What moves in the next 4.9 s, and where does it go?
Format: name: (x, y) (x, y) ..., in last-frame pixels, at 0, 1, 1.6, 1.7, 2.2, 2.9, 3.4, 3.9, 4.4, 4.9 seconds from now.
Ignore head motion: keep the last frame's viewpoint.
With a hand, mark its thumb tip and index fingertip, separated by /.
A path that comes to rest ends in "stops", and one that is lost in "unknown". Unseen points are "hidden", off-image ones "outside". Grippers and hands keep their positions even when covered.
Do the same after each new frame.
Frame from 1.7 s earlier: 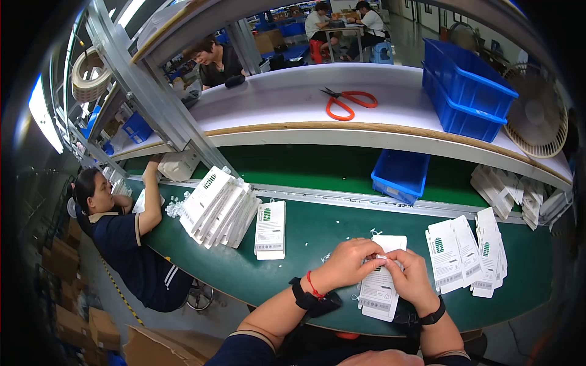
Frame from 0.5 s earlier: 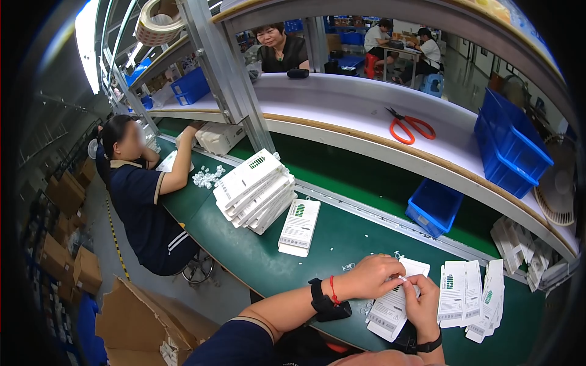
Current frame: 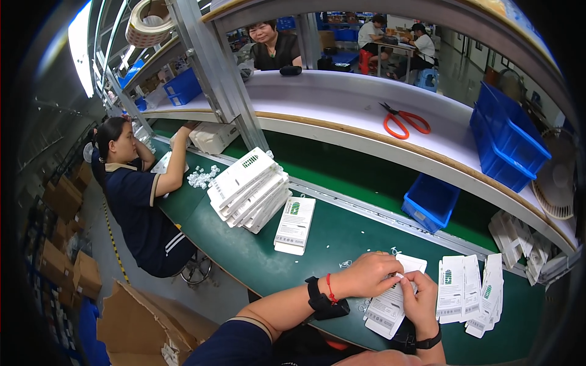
white battery packaging box: (392, 300) (392, 300) (386, 298) (387, 297) (388, 298) (382, 303) (388, 315) (385, 306) (390, 299) (386, 278)
small white plastic hang hook: (399, 275) (398, 279) (389, 263) (391, 265) hidden hidden hidden hidden hidden hidden
left hand: (397, 280)/(399, 274) (397, 281)/(397, 277) (393, 269)/(392, 267) (392, 268)/(390, 266) (388, 268)/(386, 269) (390, 268)/(389, 272) (399, 285)/(397, 283) (401, 290)/(409, 263) (397, 277)/(402, 249) (371, 252)/(406, 240)
right hand: (405, 280)/(405, 280) (403, 282)/(403, 282) (400, 286)/(413, 259) (398, 286)/(413, 256) (396, 286)/(396, 273) (389, 291)/(395, 267) (404, 284)/(412, 278) (405, 286)/(412, 279) (409, 277)/(416, 266) (393, 289)/(383, 281)

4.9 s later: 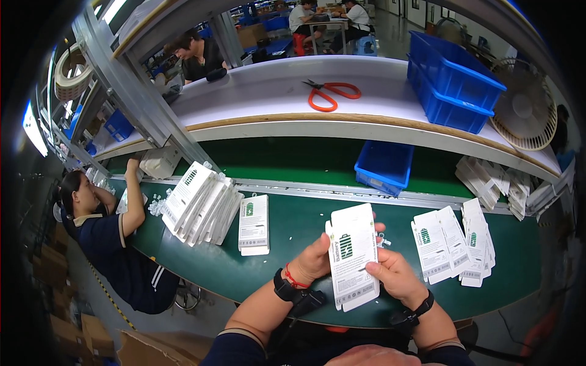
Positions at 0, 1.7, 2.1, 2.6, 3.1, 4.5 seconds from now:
white battery packaging box: (353, 256) (371, 244) (374, 254) (371, 245) (357, 236) (371, 239)
left hand: (324, 235)/(366, 212) (359, 240)/(374, 242) (368, 251)/(374, 262) (365, 252)/(359, 238) (365, 260)/(357, 205) (367, 261)/(370, 214)
right hand: (367, 264)/(355, 259) (376, 257)/(367, 257) (389, 247)/(376, 255) (401, 233)/(390, 236) (375, 245)/(363, 251) (400, 235)/(398, 234)

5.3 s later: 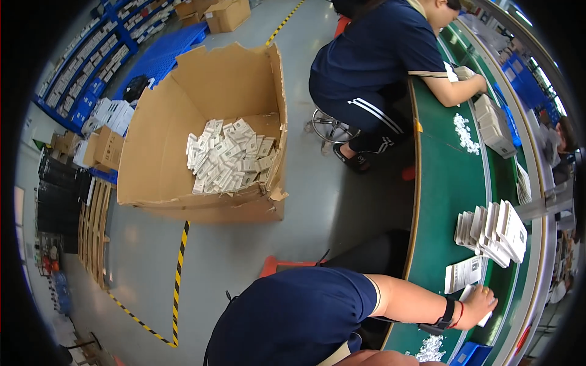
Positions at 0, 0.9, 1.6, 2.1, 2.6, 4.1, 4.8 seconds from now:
white battery packaging box: (476, 304) (471, 268) stops
white battery packaging box: hidden outside outside (429, 363) outside (444, 359) outside
left hand: (476, 318)/(494, 297) (455, 330)/(469, 326) outside (447, 356)/(428, 363) outside/(444, 362) (446, 363)/(459, 346) outside/(462, 361)
right hand: outside outside outside outside outside (420, 358)/(413, 357) outside

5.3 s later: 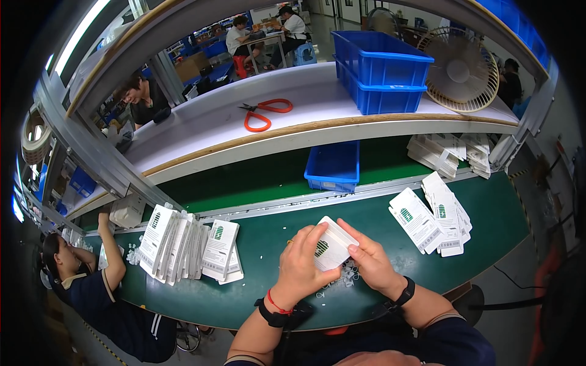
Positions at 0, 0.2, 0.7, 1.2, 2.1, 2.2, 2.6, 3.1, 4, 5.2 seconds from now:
white battery packaging box: (326, 248) (325, 250) (321, 252) (334, 246) (246, 220) (229, 229) (213, 248) stops
white battery packaging box: (415, 220) (415, 220) (415, 220) (415, 220) (415, 220) (418, 220) (416, 218) (407, 225) (385, 227) (342, 261)
left hand: (335, 264)/(324, 224) (335, 266)/(323, 223) (335, 271)/(341, 232) (335, 269)/(329, 223) (273, 229)/(232, 208) (251, 232)/(216, 215) (253, 230)/(238, 215) (319, 252)/(322, 246) (317, 256)/(317, 255) (322, 244)/(325, 235)
right hand: (350, 248)/(339, 224) (348, 252)/(338, 229) (345, 251)/(346, 242) (367, 231)/(366, 230) (396, 213)/(407, 181) (408, 209)/(415, 186) (408, 219)/(417, 199) (400, 225)/(412, 196) (399, 201)/(389, 196) (343, 253)/(344, 246)

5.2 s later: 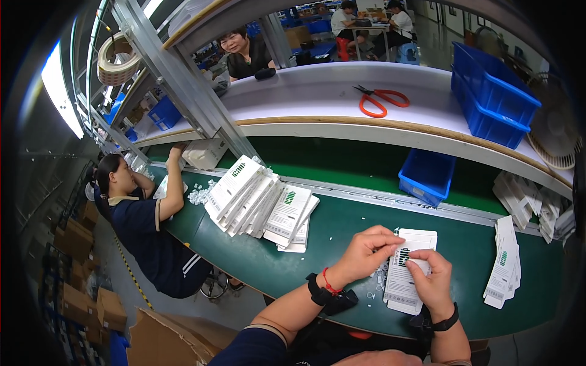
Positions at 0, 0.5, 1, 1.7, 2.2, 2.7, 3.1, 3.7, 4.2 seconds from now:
white battery packaging box: (409, 271) (409, 271) (406, 275) (398, 280) (395, 288) (394, 286) (396, 303) (398, 290) (391, 259)
small white plastic hang hook: (401, 243) (398, 264) (397, 256) hidden hidden hidden hidden hidden hidden
left hand: (394, 248)/(400, 241) (401, 272)/(401, 262) (394, 259)/(394, 257) (392, 250)/(390, 250) (392, 250)/(391, 250) (395, 252)/(395, 251) (408, 271)/(406, 269) (408, 271)/(411, 243) (387, 240)/(374, 219)
right hand: (409, 265)/(413, 257) (406, 268)/(406, 263) (405, 268)/(407, 257) (398, 274)/(396, 261) (392, 283)/(392, 269) (398, 277)/(396, 262) (413, 268)/(419, 263) (426, 261)/(438, 261) (410, 268)/(406, 266)

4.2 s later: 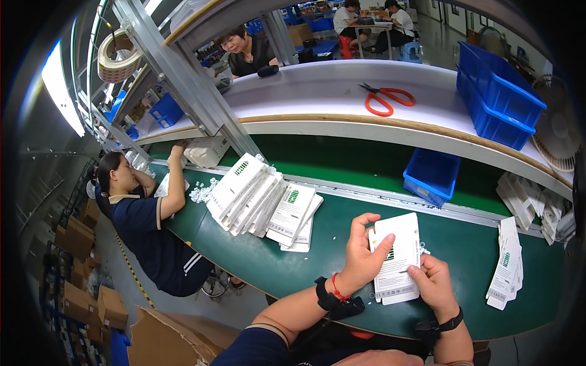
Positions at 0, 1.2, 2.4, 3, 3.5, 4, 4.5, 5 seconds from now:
white battery packaging box: (396, 258) (404, 265) (397, 256) (408, 273) (392, 253) (394, 255) (386, 258) (400, 248)
left hand: (391, 239)/(379, 217) (399, 251)/(411, 248) (385, 249)/(397, 256) (411, 269)/(401, 267) (410, 280)/(410, 221) (408, 273)/(411, 229) (404, 277)/(420, 234) (393, 274)/(401, 223)
right hand: (413, 267)/(409, 265) (415, 274)/(410, 276) (401, 271)/(396, 268) (439, 255)/(426, 262) (414, 267)/(406, 264) (420, 263)/(427, 233) (415, 269)/(416, 247) (432, 251)/(433, 251)

